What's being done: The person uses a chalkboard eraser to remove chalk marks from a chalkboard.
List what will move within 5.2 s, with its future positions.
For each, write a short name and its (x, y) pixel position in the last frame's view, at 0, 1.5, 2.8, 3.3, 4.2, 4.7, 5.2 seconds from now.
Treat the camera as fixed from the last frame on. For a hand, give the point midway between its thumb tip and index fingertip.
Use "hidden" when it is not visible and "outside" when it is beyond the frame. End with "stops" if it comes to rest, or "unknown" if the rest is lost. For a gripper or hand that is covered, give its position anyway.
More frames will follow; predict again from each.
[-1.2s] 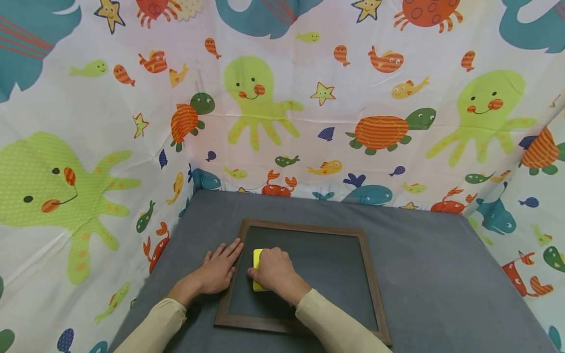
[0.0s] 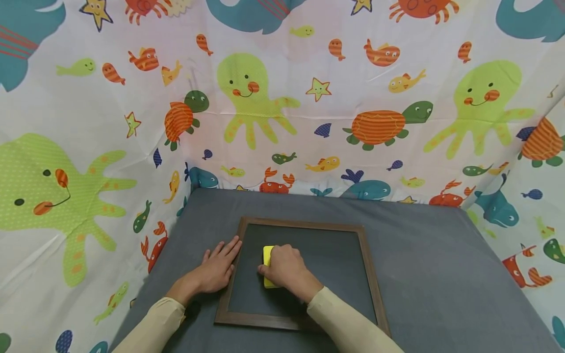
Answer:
yellow chalkboard eraser: (272, 267) (290, 265) (304, 265) (311, 266) (320, 266) (325, 267) (331, 266)
right hand: (269, 264) (287, 263) (301, 262) (308, 262) (318, 263) (322, 264) (328, 263)

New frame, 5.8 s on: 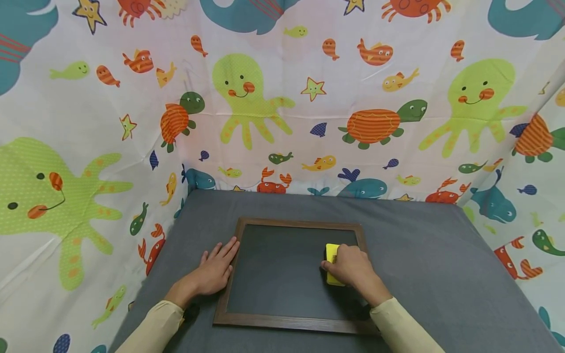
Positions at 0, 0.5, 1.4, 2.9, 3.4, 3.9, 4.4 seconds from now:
yellow chalkboard eraser: (335, 265) (341, 265) (350, 266) (345, 266) (337, 265) (330, 265) (324, 266)
right hand: (332, 262) (338, 263) (347, 265) (342, 265) (334, 263) (328, 264) (322, 264)

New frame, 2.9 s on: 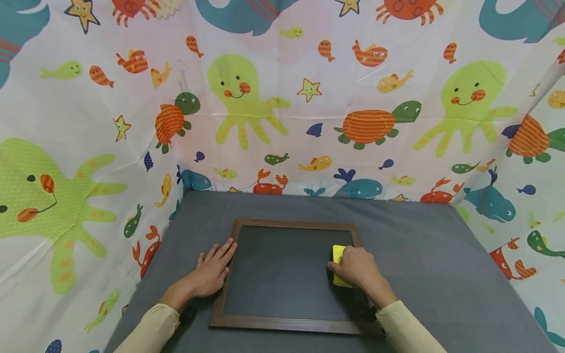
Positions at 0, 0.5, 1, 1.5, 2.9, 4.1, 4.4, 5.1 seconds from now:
yellow chalkboard eraser: (342, 266) (333, 266) (327, 266) (321, 266) (307, 267) (287, 269) (284, 269) (281, 269)
right hand: (338, 265) (330, 263) (324, 265) (318, 265) (304, 265) (285, 268) (281, 268) (278, 268)

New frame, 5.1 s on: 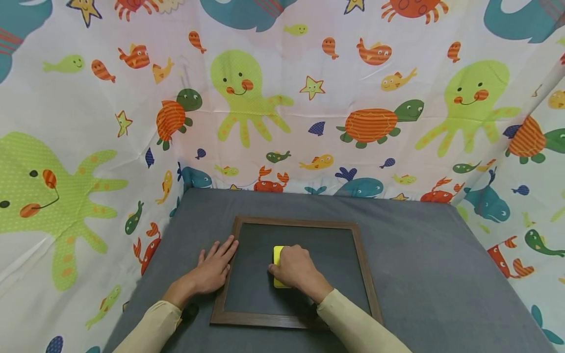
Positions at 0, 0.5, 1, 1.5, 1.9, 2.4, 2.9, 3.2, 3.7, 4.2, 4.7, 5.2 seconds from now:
yellow chalkboard eraser: (282, 267) (278, 266) (273, 266) (269, 265) (264, 265) (260, 263) (257, 259) (256, 259) (254, 263) (255, 277) (261, 285) (274, 289)
right hand: (279, 266) (275, 266) (269, 265) (267, 264) (263, 263) (258, 262) (257, 260) (255, 258) (250, 264) (251, 280) (258, 290) (272, 292)

